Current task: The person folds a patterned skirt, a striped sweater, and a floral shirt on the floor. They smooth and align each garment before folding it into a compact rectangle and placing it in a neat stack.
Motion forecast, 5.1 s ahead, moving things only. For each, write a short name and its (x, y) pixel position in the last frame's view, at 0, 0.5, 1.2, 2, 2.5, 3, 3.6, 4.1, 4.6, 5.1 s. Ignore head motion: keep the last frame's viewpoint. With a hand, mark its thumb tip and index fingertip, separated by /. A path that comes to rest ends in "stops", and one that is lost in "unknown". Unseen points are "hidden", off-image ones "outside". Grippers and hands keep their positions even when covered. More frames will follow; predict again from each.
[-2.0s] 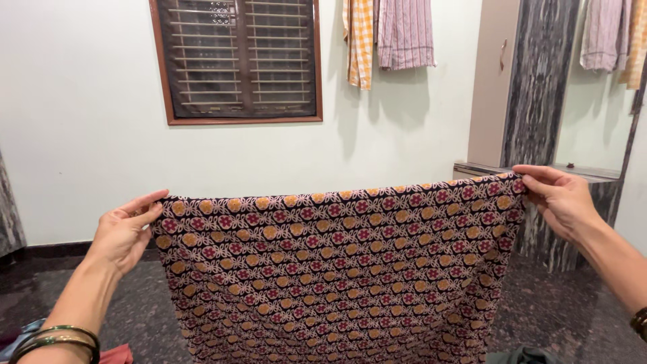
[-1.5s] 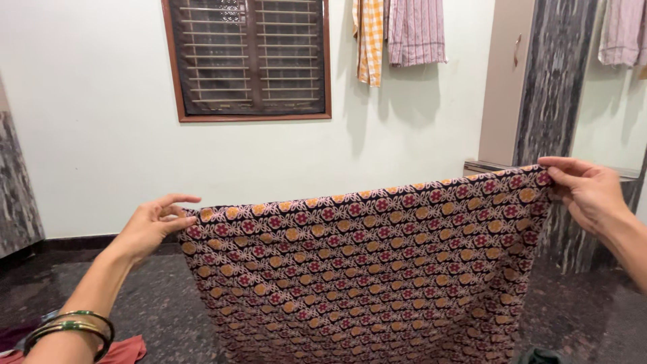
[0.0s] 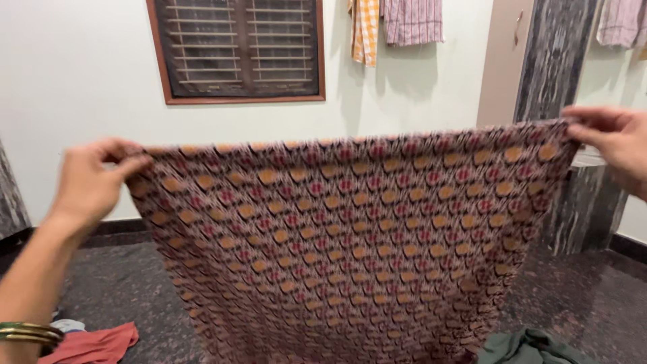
floral patterned skirt: (349, 253) (338, 299) (346, 306) (341, 361) (320, 363) outside outside outside outside outside
left hand: (148, 161)/(145, 153) (206, 209)/(202, 211) (232, 357)/(231, 351) outside outside outside outside outside outside outside
right hand: (573, 128)/(567, 115) (486, 189)/(485, 192) (501, 336)/(499, 336) outside outside outside outside outside outside outside

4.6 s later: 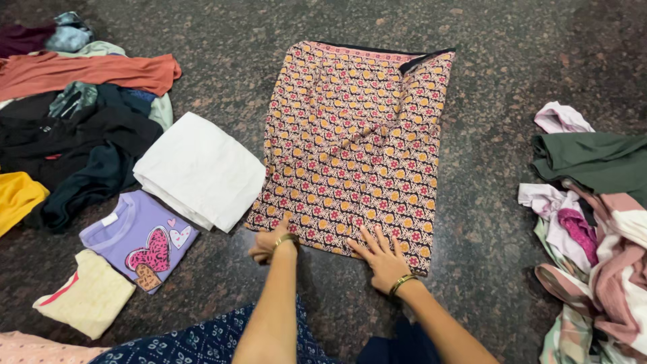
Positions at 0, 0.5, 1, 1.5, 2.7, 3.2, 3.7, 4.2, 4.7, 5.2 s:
floral patterned skirt: (352, 154) (384, 154) (395, 155) (397, 154) (408, 113) outside outside outside outside hidden
left hand: (287, 217)/(273, 234) (382, 223)/(393, 208) (405, 248)/(416, 236) (380, 244)/(385, 231) (348, 156)/(342, 135) unknown
right hand: (379, 273)/(348, 241) (378, 273)/(367, 249) (418, 250)/(416, 245) (425, 243)/(428, 245) (477, 142)/(472, 130) unknown

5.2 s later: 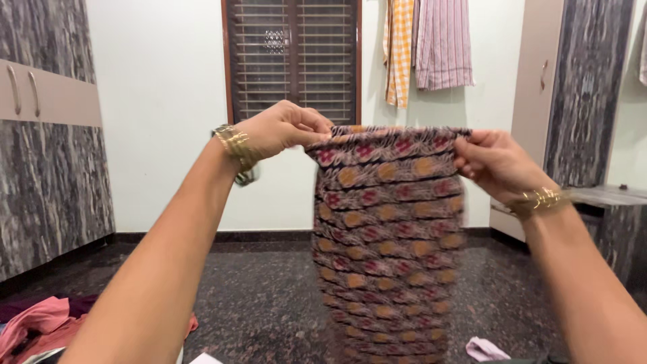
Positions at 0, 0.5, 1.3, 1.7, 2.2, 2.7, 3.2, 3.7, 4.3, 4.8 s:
floral patterned skirt: (389, 248) (376, 269) (386, 261) (379, 306) (341, 303) (362, 337) outside outside outside outside
left hand: (323, 149)/(326, 152) (314, 190)/(313, 195) (355, 189)/(347, 191) (407, 191)/(400, 193) (338, 323)/(292, 291) outside outside outside outside outside
right hand: (428, 151)/(426, 155) (408, 180)/(409, 187) (415, 159)/(423, 158) (390, 177)/(397, 188) (318, 190)/(318, 192) (481, 317)/(460, 301) outside outside outside outside

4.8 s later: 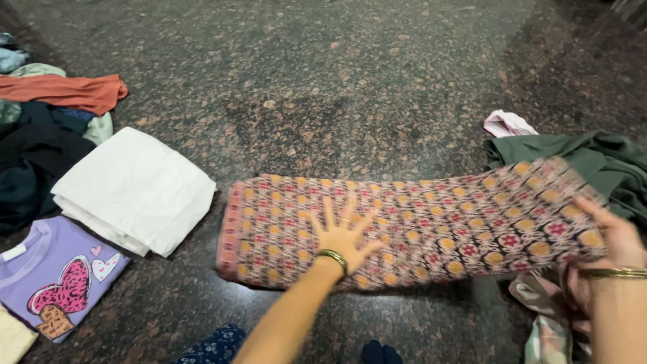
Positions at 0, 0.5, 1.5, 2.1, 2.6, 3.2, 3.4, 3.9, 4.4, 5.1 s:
floral patterned skirt: (409, 231) (358, 236) (315, 229) (304, 233) (303, 233) (316, 233) (314, 235) (321, 227) (357, 207) (359, 210)
left hand: (381, 246)/(374, 211) (416, 278)/(413, 256) (225, 209)/(244, 226) (235, 224)/(242, 226) (234, 214)/(236, 226) (312, 213)/(304, 189) (319, 232)/(309, 203) (327, 221)/(308, 192) (256, 167)/(307, 164) (312, 184)/(290, 179)
right hand: (560, 206)/(543, 199) (297, 237)/(308, 230) (350, 259)/(355, 228) (343, 250)/(348, 220) (377, 214)/(363, 214) (348, 209)/(353, 184) (329, 223)/(330, 195) (374, 218)/(375, 213) (342, 191)/(353, 161) (334, 251)/(339, 221)

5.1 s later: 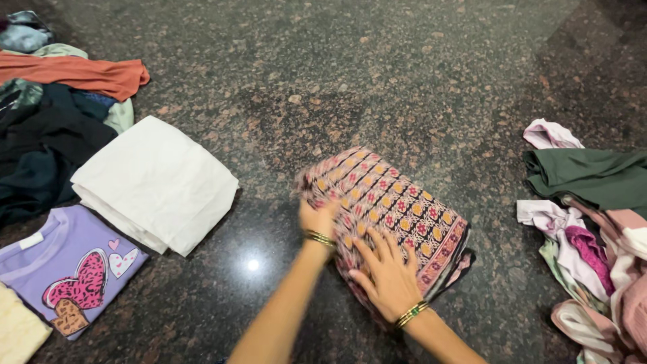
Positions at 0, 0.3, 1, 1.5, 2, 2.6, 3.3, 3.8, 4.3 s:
floral patterned skirt: (386, 224) (378, 228) (382, 242) (385, 244) (385, 248) (384, 249) (369, 259) (378, 250) (262, 213)
left hand: (337, 193)/(312, 185) (304, 189)/(282, 210) (332, 222)/(310, 214) (406, 280)/(412, 267) (412, 311)/(413, 300) (408, 254)/(403, 237) (386, 312)/(387, 270) (354, 239)/(321, 229) (211, 186)/(211, 140)
right hand: (358, 268)/(364, 236) (392, 249)/(405, 216) (449, 273)/(456, 256) (437, 295)/(440, 281) (434, 286)/(443, 278) (431, 260)/(428, 266) (387, 281)/(392, 247) (404, 264)/(426, 260) (350, 211)/(323, 189)

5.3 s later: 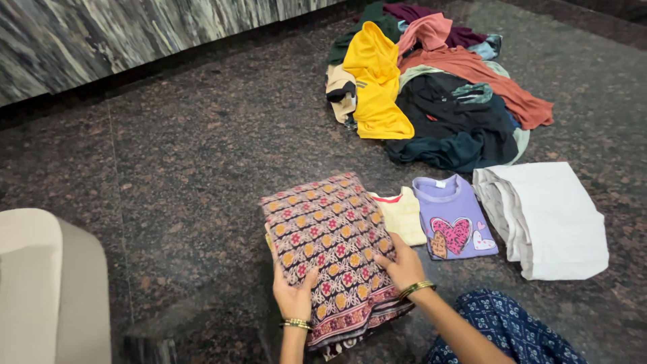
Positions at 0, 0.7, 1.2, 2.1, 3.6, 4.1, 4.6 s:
floral patterned skirt: (332, 255) (325, 254) (387, 223) hidden hidden hidden hidden
left hand: (316, 270)/(288, 251) (361, 323)/(326, 258) (610, 282)/(605, 247) outside outside outside outside
right hand: (378, 257)/(387, 235) (340, 283)/(338, 255) (613, 306)/(618, 295) unknown

